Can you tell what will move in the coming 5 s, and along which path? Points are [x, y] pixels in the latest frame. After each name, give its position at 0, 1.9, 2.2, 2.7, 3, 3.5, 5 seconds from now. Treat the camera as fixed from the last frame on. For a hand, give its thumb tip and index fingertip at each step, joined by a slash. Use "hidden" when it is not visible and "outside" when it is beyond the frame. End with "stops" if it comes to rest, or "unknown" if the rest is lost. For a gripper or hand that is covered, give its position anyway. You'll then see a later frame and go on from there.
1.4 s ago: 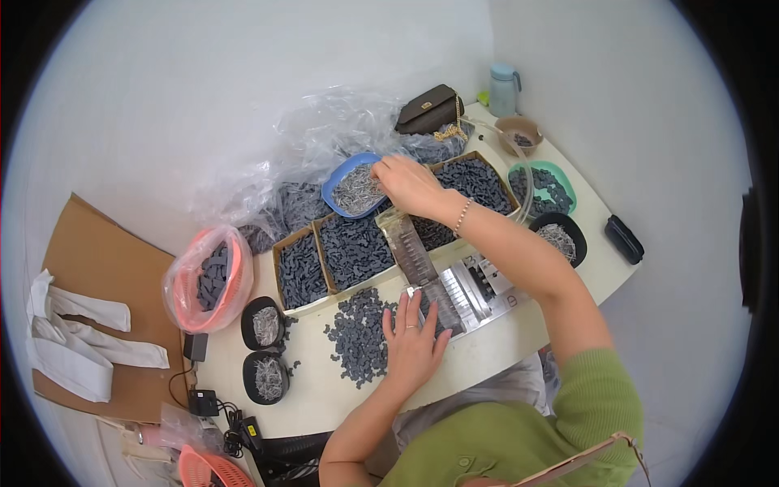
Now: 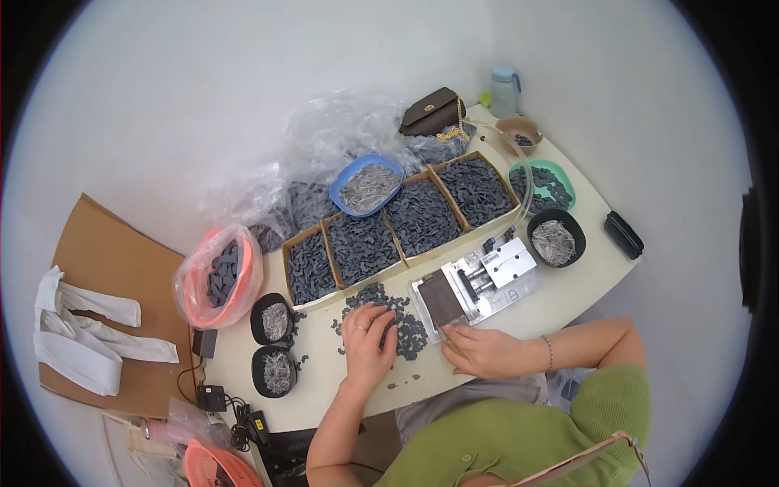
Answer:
left hand: [393, 329]/[392, 316] [306, 261]/[307, 262] [390, 297]/[393, 292] [434, 334]/[438, 326] [442, 331]/[439, 325] [370, 251]/[366, 248] [417, 305]/[418, 298]
right hand: [461, 368]/[449, 345] [478, 227]/[473, 221] [461, 274]/[452, 268] [450, 309]/[440, 305] [447, 314]/[442, 310] [459, 330]/[452, 324] [457, 316]/[442, 311]

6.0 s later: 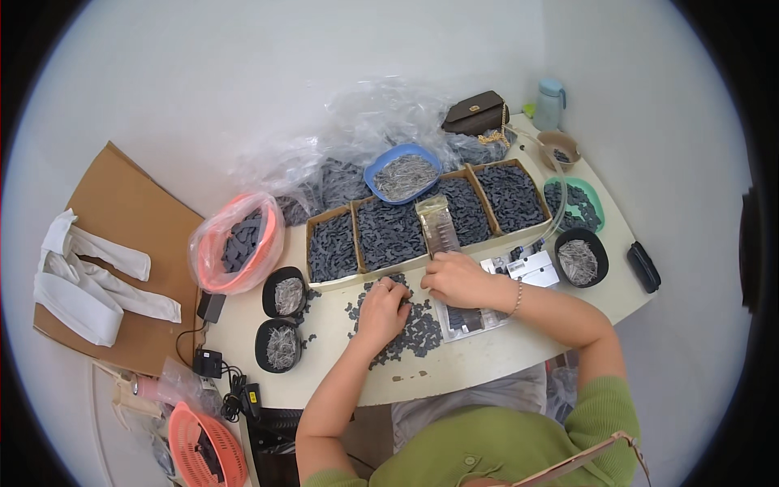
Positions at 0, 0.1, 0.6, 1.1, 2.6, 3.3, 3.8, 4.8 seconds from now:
left hand: [407, 304]/[405, 297] [405, 301]/[403, 294] [413, 297]/[413, 295] [448, 317]/[455, 298] [434, 289]/[436, 282] [448, 306]/[440, 294] [274, 340]/[270, 340] [463, 321]/[463, 317]
right hand: [434, 295]/[428, 289] [430, 301]/[425, 294] [459, 303]/[456, 298] [473, 290]/[461, 288] [460, 303]/[451, 293] [568, 202]/[570, 198] [501, 259]/[499, 252] [569, 252]/[568, 248]

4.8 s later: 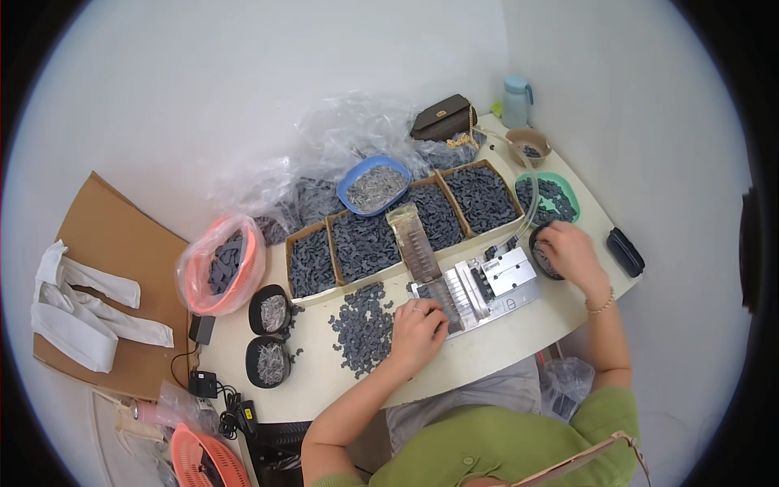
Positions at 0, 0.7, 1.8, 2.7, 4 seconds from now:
left hand: [444, 324]/[443, 320] [399, 295]/[399, 284] [353, 295]/[351, 285] [265, 320]/[264, 319] [434, 325]/[425, 298]
right hand: [544, 246]/[543, 241] [479, 304]/[474, 298] [440, 299]/[430, 290] [376, 207]/[373, 206] [443, 300]/[438, 293]

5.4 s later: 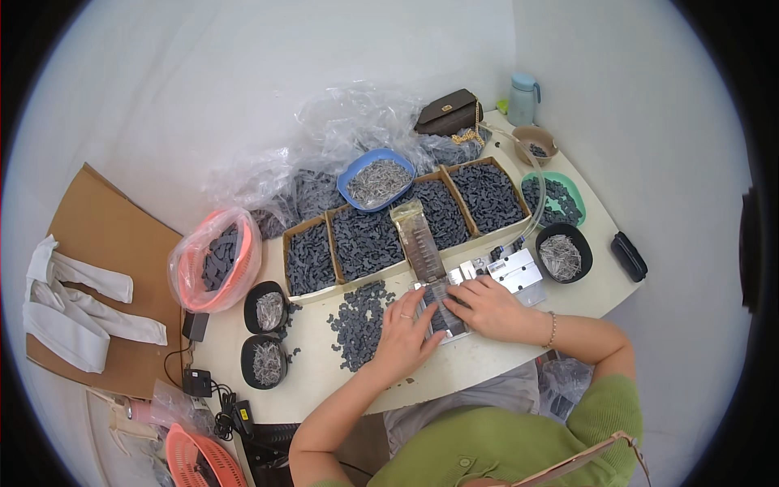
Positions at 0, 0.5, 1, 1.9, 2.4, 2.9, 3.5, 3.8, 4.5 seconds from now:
hinged metal jig lid: [417, 241] [417, 241] [417, 241] [435, 298] [441, 304] [419, 244] stops
assembled grey link strip: [441, 309] [438, 308] [442, 309] hidden hidden [442, 306] [339, 251] hidden hidden
left hand: [442, 336]/[437, 305] [439, 328]/[439, 302] [447, 338]/[444, 310] [398, 322]/[383, 295] [398, 329]/[394, 309] [434, 340]/[434, 322] [312, 248]/[311, 249] [267, 250]/[259, 243] [359, 269]/[361, 258]
right hand: [466, 315]/[451, 298] [465, 329]/[456, 309] [452, 306]/[452, 296] [445, 306]/[438, 297] [462, 369]/[450, 355] [426, 242]/[421, 209] [498, 207]/[497, 200] [495, 205]/[498, 204] [457, 316]/[454, 307]

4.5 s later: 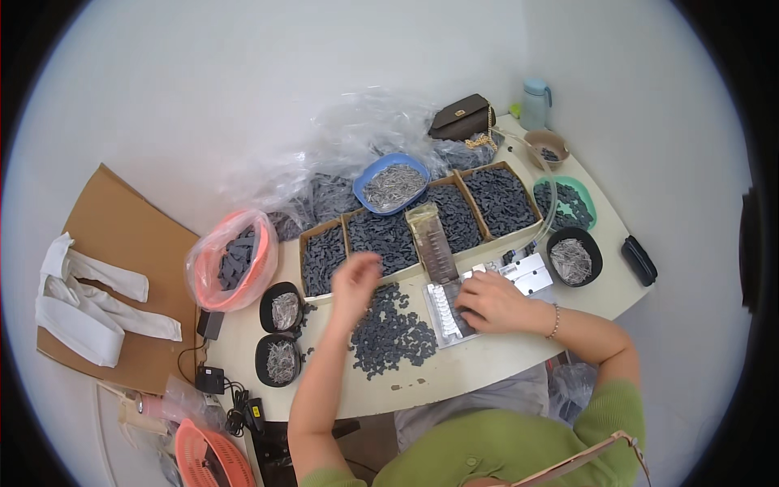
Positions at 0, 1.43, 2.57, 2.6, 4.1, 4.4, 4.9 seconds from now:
left hand: [374, 271]/[376, 260] [380, 259]/[377, 256] [435, 343]/[440, 328] [427, 337]/[431, 322] [391, 322]/[392, 317] [395, 314]/[397, 308] [439, 322]/[446, 305]
right hand: [469, 318]/[466, 309] [467, 342]/[460, 331] [456, 312]/[451, 305] [454, 313]/[451, 305] [411, 306]/[407, 304] [453, 311]/[443, 304] [465, 299]/[454, 296]

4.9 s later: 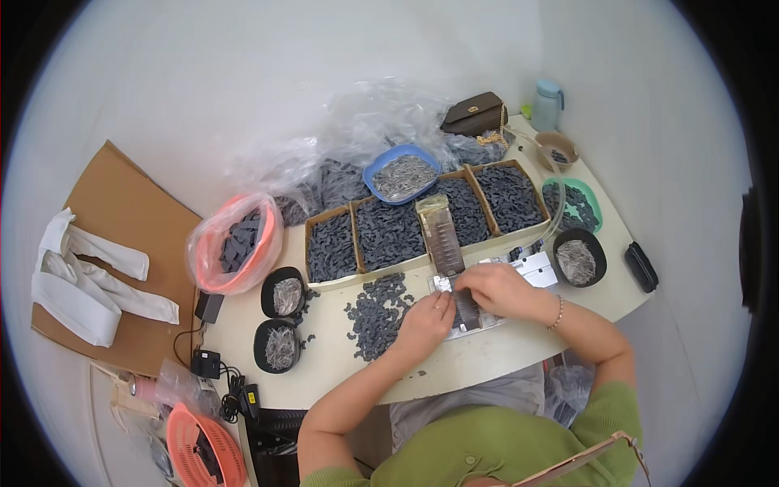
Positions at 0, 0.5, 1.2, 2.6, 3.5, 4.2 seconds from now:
left hand: [443, 315]/[451, 299] [393, 299]/[395, 293] [440, 288]/[442, 283] [278, 348]/[275, 344] [365, 332]/[364, 331] [440, 334]/[440, 332]
right hand: [470, 294]/[460, 289] [411, 292]/[408, 286] [474, 307]/[460, 294] [491, 261]/[483, 253] [454, 298]/[452, 291] [457, 293]/[454, 286]

